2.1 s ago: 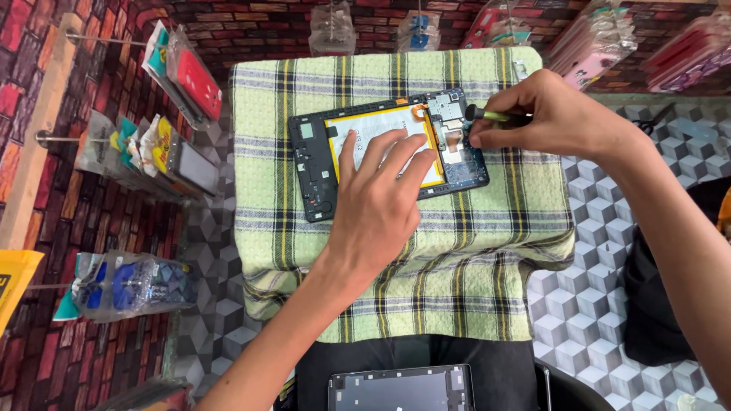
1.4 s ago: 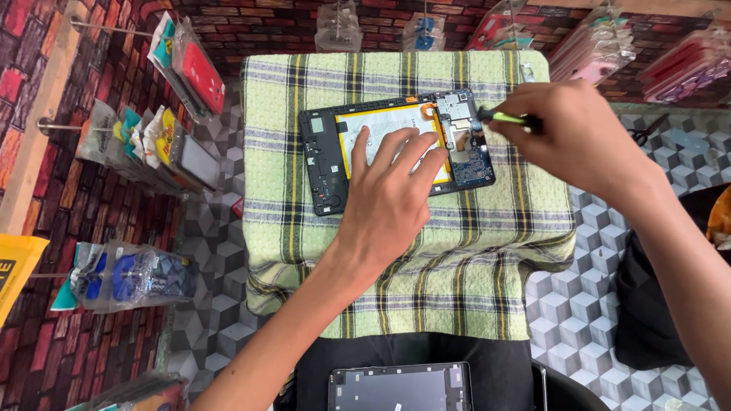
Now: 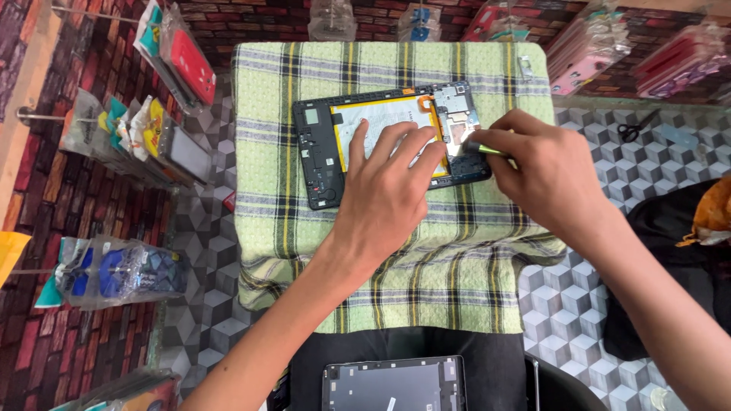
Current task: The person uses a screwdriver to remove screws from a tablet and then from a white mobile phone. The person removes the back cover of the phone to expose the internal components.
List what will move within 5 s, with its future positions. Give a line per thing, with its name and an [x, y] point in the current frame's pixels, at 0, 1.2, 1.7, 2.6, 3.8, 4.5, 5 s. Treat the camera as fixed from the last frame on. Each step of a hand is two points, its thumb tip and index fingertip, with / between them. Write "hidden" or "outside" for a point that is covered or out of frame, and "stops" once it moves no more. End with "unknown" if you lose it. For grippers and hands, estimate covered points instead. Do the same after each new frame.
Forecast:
green and black screwdriver: [489, 151] [532, 92] [535, 95] [508, 95] [516, 103] [525, 101] [506, 93]
left hand: [417, 177]/[437, 149] [413, 187]/[441, 151] [414, 186]/[441, 151] [409, 187]/[443, 148] [422, 182]/[456, 144] [426, 177]/[448, 130] [423, 183]/[458, 142]
right hand: [492, 155]/[476, 140] [506, 111]/[582, 58] [507, 114]/[585, 67] [498, 103]/[543, 72] [492, 111]/[559, 89] [502, 109]/[575, 76] [499, 111]/[538, 66]

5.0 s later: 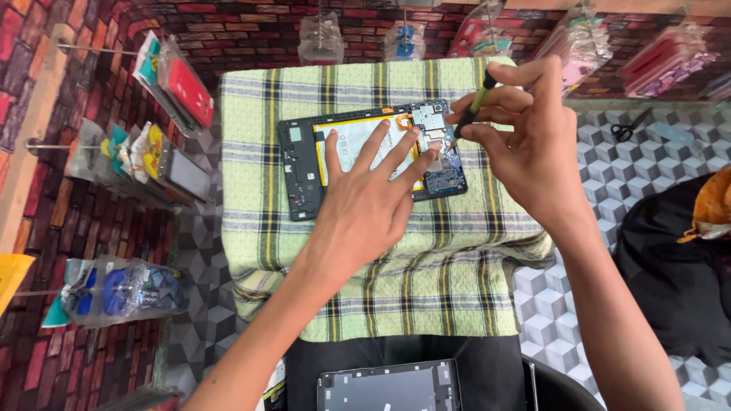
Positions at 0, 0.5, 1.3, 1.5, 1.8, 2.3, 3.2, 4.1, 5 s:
green and black screwdriver: [475, 104] [484, 104] [488, 125] [500, 130] [487, 132] [506, 127] [494, 127] [527, 120] [507, 127]
left hand: [404, 191]/[435, 151] [406, 197]/[439, 158] [417, 197]/[441, 159] [418, 196]/[442, 160] stops
right hand: [470, 121]/[501, 78] [472, 122]/[512, 77] [477, 138]/[519, 98] [476, 137]/[535, 100] [480, 144]/[516, 105] [483, 136]/[548, 106] [481, 138]/[530, 116] [508, 123]/[522, 116] [497, 135]/[507, 125]

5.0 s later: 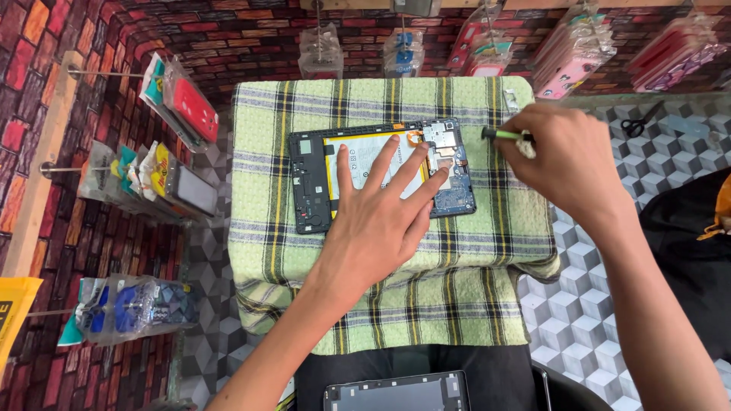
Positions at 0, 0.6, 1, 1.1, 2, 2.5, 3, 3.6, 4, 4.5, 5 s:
green and black screwdriver: [508, 135] [511, 166] [494, 175] [492, 177] [496, 157] [497, 152] [510, 164] [510, 161] [519, 167] [519, 164] [506, 165]
left hand: [427, 207]/[444, 173] [426, 207]/[444, 172] [415, 198]/[416, 150] [414, 198]/[415, 149] [413, 200]/[416, 154] [413, 197]/[416, 153] [416, 199]/[417, 159] [415, 203]/[415, 159] stops
right hand: [499, 143]/[508, 132] [500, 175]/[500, 160] [494, 182]/[491, 172] [493, 184]/[490, 173] [486, 174]/[486, 157] [480, 167]/[483, 146] [501, 175]/[499, 162] [507, 171]/[504, 157] [512, 178]/[512, 165] [510, 179]/[514, 161] [496, 180]/[504, 161]

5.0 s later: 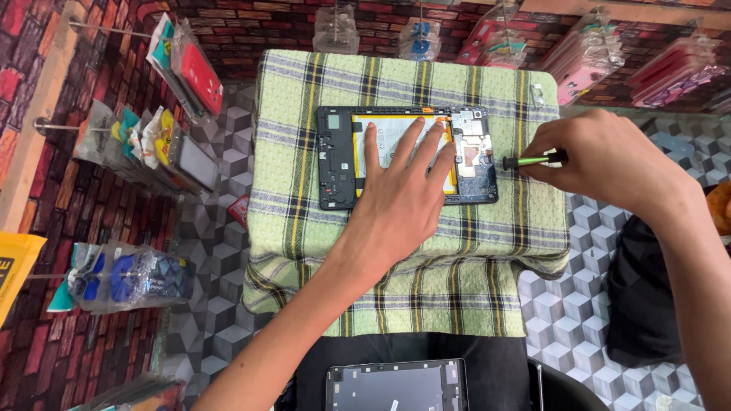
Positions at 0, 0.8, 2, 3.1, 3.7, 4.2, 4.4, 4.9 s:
green and black screwdriver: [533, 161] [492, 166] [496, 182] [492, 184] [567, 140] [533, 154] [530, 155] [527, 155]
left hand: [437, 190]/[444, 147] [430, 185]/[442, 145] [434, 183]/[443, 144] [434, 186]/[444, 145] [427, 188]/[456, 177] stops
right hand: [522, 175]/[531, 157] [476, 179]/[472, 163] [499, 192]/[477, 170] [492, 187]/[477, 167] [547, 151]/[600, 103] [512, 163]/[580, 137] [511, 162]/[576, 140] [507, 163]/[574, 136]

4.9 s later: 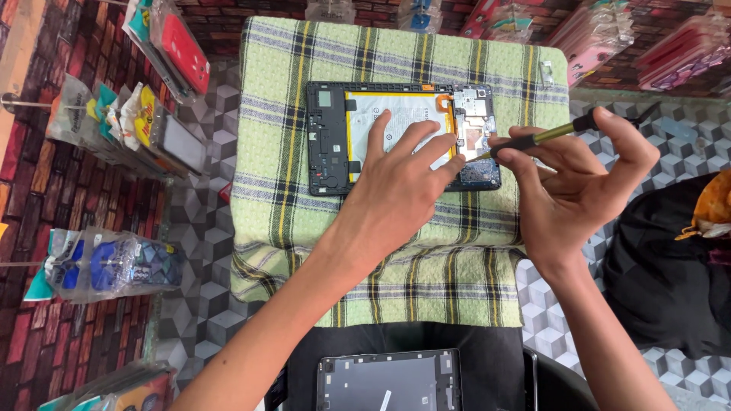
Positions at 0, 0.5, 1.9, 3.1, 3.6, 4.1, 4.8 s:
green and black screwdriver: [538, 138] [508, 136] [516, 147] [477, 155] [502, 145] [522, 125] [660, 131]
tablet body with exposed battery: [403, 138] [404, 138] [409, 138] [409, 136] [410, 136] [408, 137] [419, 137]
left hand: [431, 177]/[457, 160] [423, 185]/[456, 156] [421, 191]/[456, 156] [422, 194]/[451, 159] [422, 196]/[460, 156] [418, 196]/[455, 158] [416, 332]/[443, 311]
right hand: [515, 147]/[592, 116] [494, 159]/[559, 126] [507, 145]/[574, 134] [479, 166]/[505, 153] [481, 145]/[540, 139] [497, 141]/[567, 113] [597, 143]/[662, 125]

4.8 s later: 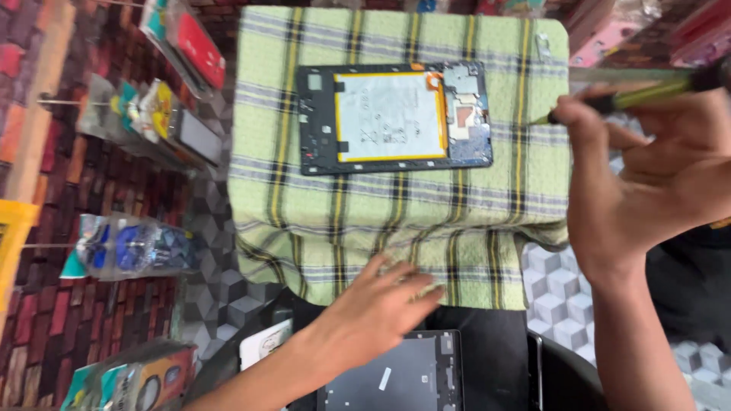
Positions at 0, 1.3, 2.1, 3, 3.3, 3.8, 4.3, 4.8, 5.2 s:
green and black screwdriver: [632, 99] hidden hidden hidden [523, 90] [531, 91] [595, 133] [560, 139] [539, 142]
tablet body with exposed battery: [394, 118] [394, 118] [394, 118] hidden hidden [404, 116] [428, 129] [434, 142] [431, 114]
grey Samsung tablet back cover: [391, 376] [293, 333] [363, 170] [397, 118] [393, 118] [400, 117] [422, 145] [418, 154] [420, 135]
left hand: [410, 314]/[436, 293] [278, 285]/[303, 270] [307, 247]/[308, 198] [319, 191]/[308, 145] [350, 173]/[350, 53] [344, 153]/[342, 68] [342, 154]/[346, 124] [346, 161]/[353, 143] [353, 165]/[341, 120]
right hand: [572, 115]/[632, 93] [453, 403]/[378, 239] [453, 236]/[423, 103] [468, 182]/[430, 76] [460, 132]/[489, 36] [474, 128]/[479, 85] [516, 146]/[516, 113] [517, 166]/[532, 128] [487, 153]/[501, 139]

